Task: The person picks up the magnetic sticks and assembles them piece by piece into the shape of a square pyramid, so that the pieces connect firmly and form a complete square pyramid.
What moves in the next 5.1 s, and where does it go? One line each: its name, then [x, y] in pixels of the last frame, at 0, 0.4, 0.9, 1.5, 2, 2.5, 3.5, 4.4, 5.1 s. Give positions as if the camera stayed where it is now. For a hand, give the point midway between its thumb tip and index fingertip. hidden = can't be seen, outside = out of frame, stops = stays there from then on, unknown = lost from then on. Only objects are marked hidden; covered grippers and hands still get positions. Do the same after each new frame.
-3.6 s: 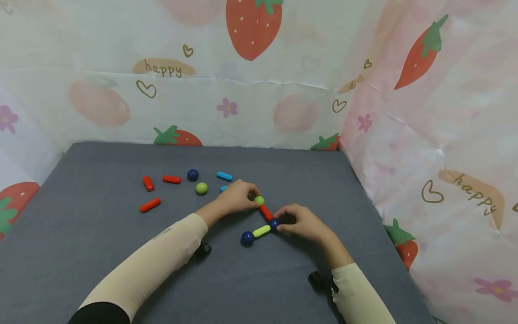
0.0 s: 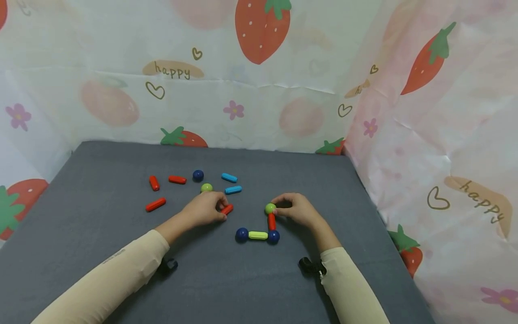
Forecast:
red magnetic stick: [227, 211] [229, 210] [242, 202] [254, 202] [257, 207] stops
left hand: [227, 209] [227, 209] [240, 201] [252, 201] [254, 204] [253, 205] [229, 188] [211, 185] [210, 187]

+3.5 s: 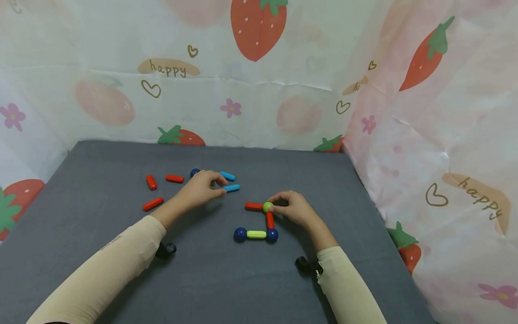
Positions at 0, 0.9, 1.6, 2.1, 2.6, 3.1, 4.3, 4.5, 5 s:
lime green ball: hidden [204, 188] [204, 188] [211, 188] [224, 192] [234, 199] [241, 207] stops
left hand: [227, 187] [209, 184] [208, 186] [214, 186] [226, 191] [236, 196] [242, 204] [242, 203] [234, 196]

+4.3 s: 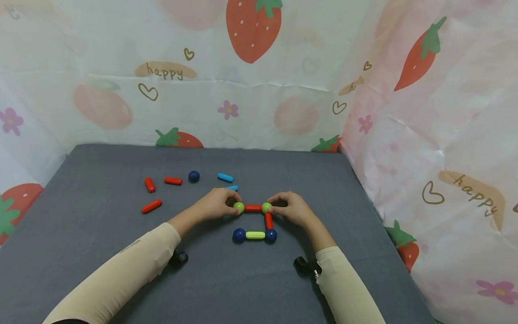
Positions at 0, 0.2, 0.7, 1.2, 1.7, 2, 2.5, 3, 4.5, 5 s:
light blue magnetic stick: [231, 188] [231, 188] [231, 188] [231, 188] [231, 188] [231, 189] [230, 188] [227, 184] [236, 215] [238, 220]
left hand: [240, 205] [240, 204] [232, 197] [230, 187] [232, 186] [231, 187] [230, 187] [227, 185] [234, 212] [236, 218]

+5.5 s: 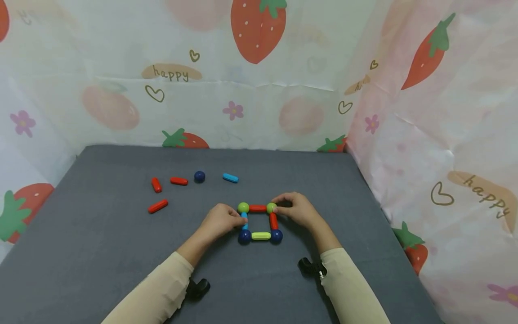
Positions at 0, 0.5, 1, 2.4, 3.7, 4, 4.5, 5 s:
magnetic stick and ball assembly: [274, 221] [273, 221] [270, 220] [260, 218] stops
red magnetic stick: [258, 209] [258, 209] [254, 208] [244, 205] stops
lime green ball: [244, 208] [244, 208] [240, 207] [229, 205] stops
light blue magnetic stick: [244, 221] [244, 220] [241, 220] [230, 218] stops
light blue magnetic stick: [231, 178] [231, 178] [231, 178] [231, 178] [231, 178] [230, 175] [228, 172] [229, 189]
left hand: [242, 219] [241, 219] [234, 219] [221, 176] [234, 178] [233, 175] [230, 175] [230, 189]
right hand: [268, 203] [267, 203] [265, 202] [255, 200] stops

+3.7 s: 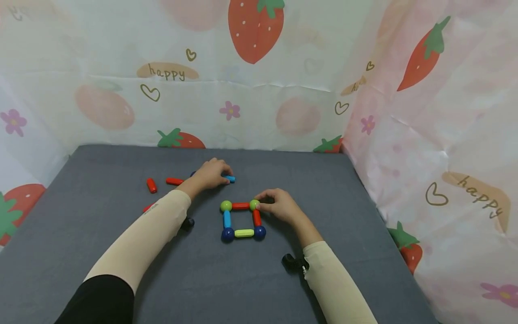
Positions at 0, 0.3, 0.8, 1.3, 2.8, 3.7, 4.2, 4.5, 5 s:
magnetic stick and ball assembly: [257, 218] [257, 218] [257, 218] [257, 218] [257, 218] [257, 217] [256, 216] [255, 214] [249, 208]
red magnetic stick: [240, 206] [241, 206] [241, 206] [241, 206] [241, 206] [240, 206] [239, 205] [238, 204] [229, 205]
lime green ball: [226, 206] [226, 206] [226, 206] [226, 206] [226, 206] [226, 206] [225, 206] [224, 206] [217, 211]
light blue magnetic stick: [228, 178] [227, 175] [225, 173] [226, 189] [228, 225] [228, 225] [229, 224] [231, 224] [234, 225]
left hand: [231, 178] [230, 175] [226, 175] [227, 189] [228, 221] [229, 203] [228, 203] [228, 204] [219, 208]
right hand: [252, 200] [252, 201] [253, 200] [252, 201] [252, 200] [251, 200] [257, 205] [257, 220] [254, 212]

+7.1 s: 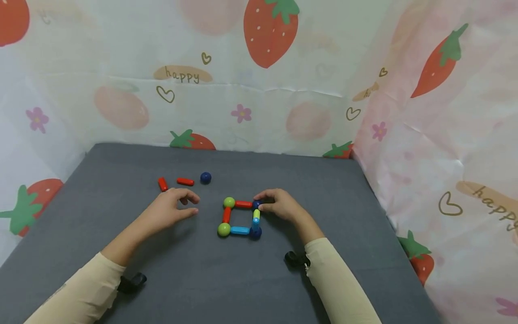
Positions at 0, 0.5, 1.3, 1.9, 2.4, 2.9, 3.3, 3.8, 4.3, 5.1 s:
red magnetic stick: hidden hidden [164, 205] [164, 207] [165, 207] [167, 196] [190, 193] [212, 201] [217, 211] [226, 223]
left hand: [200, 204] [181, 195] [170, 202] [169, 204] [169, 205] [171, 196] [193, 193] [213, 201] [219, 210] [224, 221]

